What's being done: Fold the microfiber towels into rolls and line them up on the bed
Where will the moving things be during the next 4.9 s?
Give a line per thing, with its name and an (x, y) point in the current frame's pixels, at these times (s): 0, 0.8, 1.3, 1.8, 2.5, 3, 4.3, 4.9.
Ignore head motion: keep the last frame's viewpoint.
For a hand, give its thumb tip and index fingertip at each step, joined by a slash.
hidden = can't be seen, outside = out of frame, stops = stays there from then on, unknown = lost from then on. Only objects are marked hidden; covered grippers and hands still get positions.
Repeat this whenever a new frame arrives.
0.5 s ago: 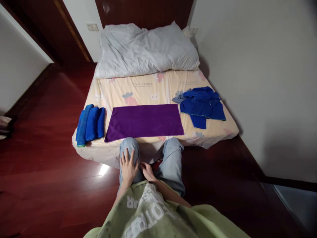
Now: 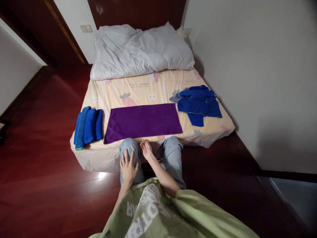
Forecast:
purple microfiber towel: (144, 122) (144, 122) (144, 122) (144, 122) (144, 122) (145, 120) (146, 111) (138, 103)
left hand: (136, 160)/(133, 150) (136, 160)/(133, 150) (136, 160)/(133, 150) (133, 156)/(133, 150) (142, 105)/(143, 105) (144, 105)/(143, 105) (133, 76)/(132, 79) (91, 68)/(90, 66)
right hand: (145, 142)/(146, 140) (146, 134)/(146, 134) (147, 134)/(146, 134) (146, 135)/(145, 134) (146, 136)/(145, 136) (146, 137)/(146, 136) (170, 117)/(166, 119) (179, 74)/(183, 84)

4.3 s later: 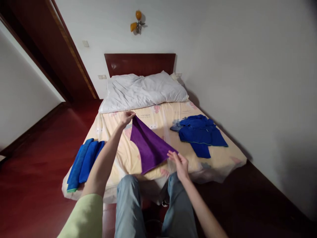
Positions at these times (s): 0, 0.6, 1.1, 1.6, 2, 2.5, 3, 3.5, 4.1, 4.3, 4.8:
purple microfiber towel: (149, 145) (140, 142) (142, 137) (146, 146) (143, 126) (144, 153) (145, 155) stops
left hand: (137, 114)/(136, 115) (102, 113)/(101, 111) (99, 113)/(99, 113) (109, 121)/(107, 122) (112, 108)/(110, 108) (124, 167)/(122, 165) (124, 175)/(122, 176) (127, 151)/(126, 149) (137, 144)/(135, 139) stops
right hand: (173, 152)/(170, 154) (176, 116)/(181, 124) (180, 114)/(186, 121) (179, 118)/(185, 123) (171, 108)/(174, 112) (164, 164)/(167, 169) (167, 172)/(170, 176) (165, 145)/(163, 143) (158, 141)/(157, 137) stops

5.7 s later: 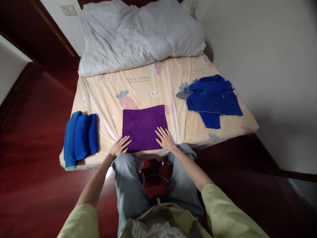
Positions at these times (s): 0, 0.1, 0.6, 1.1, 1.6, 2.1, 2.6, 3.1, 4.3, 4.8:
left hand: (128, 148)/(132, 141) (128, 147)/(132, 141) (123, 155)/(128, 148) (124, 153)/(128, 148) (122, 143)/(124, 140) (122, 143)/(124, 142) (125, 148)/(129, 146) (124, 146)/(124, 146) (122, 143)/(123, 142) (122, 143)/(123, 142)
right hand: (157, 139)/(155, 130) (157, 139)/(155, 130) (171, 148)/(166, 144) (172, 144)/(167, 142) (173, 139)/(169, 136) (173, 137)/(171, 135) (176, 139)/(174, 136) (176, 138)/(174, 137) (172, 136)/(171, 136) (172, 136)/(171, 136)

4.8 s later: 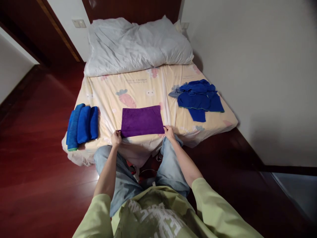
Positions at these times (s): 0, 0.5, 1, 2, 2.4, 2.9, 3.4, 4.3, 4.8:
left hand: (120, 131)/(120, 131) (121, 132)/(121, 131) (126, 139)/(131, 132) (121, 142)/(128, 138) (121, 137)/(125, 134) (122, 132)/(123, 132) (122, 130)/(123, 131) (123, 131)/(123, 131) (126, 135)/(130, 130)
right hand: (164, 127)/(163, 127) (164, 128)/(163, 127) (160, 134)/(156, 129) (166, 137)/(160, 132) (166, 133)/(162, 130) (165, 129)/(164, 129) (165, 127)/(165, 129) (164, 127)/(164, 128) (164, 129)/(160, 127)

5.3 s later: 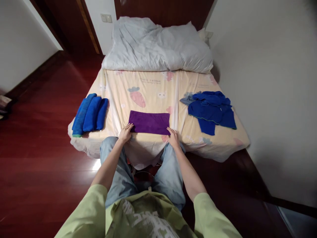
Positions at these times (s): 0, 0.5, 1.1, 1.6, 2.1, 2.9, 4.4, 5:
left hand: (130, 133)/(135, 125) (126, 133)/(132, 128) (127, 127)/(129, 125) (127, 127)/(127, 125) (128, 127)/(127, 124) (130, 131)/(134, 124) (128, 122)/(129, 120) (134, 130)/(136, 123)
right hand: (169, 135)/(166, 128) (171, 136)/(167, 130) (170, 131)/(170, 132) (169, 131)/(169, 132) (169, 131)/(171, 128) (169, 133)/(166, 128) (168, 127)/(170, 127) (164, 133)/(164, 126)

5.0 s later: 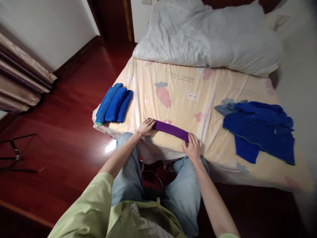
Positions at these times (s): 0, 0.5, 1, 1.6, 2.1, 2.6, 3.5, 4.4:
purple microfiber towel: (170, 130) (171, 129) (148, 113) (131, 111) stops
blue microfiber towel: (259, 136) (259, 136) (259, 136) (259, 136) (259, 136) (259, 136) (259, 136) (244, 132)
left hand: (153, 129)/(156, 122) (151, 123)/(154, 123) (129, 127)/(134, 123) (124, 130)/(127, 124) (121, 137)/(127, 129) (141, 145)/(136, 134) (141, 138)/(136, 131) (139, 138)/(136, 133)
right hand: (186, 141)/(187, 133) (192, 138)/(187, 132) (170, 101)/(165, 99) (135, 93)/(134, 93) (139, 107)/(132, 100) (192, 166)/(188, 162) (228, 127)/(229, 129) (244, 134)/(246, 126)

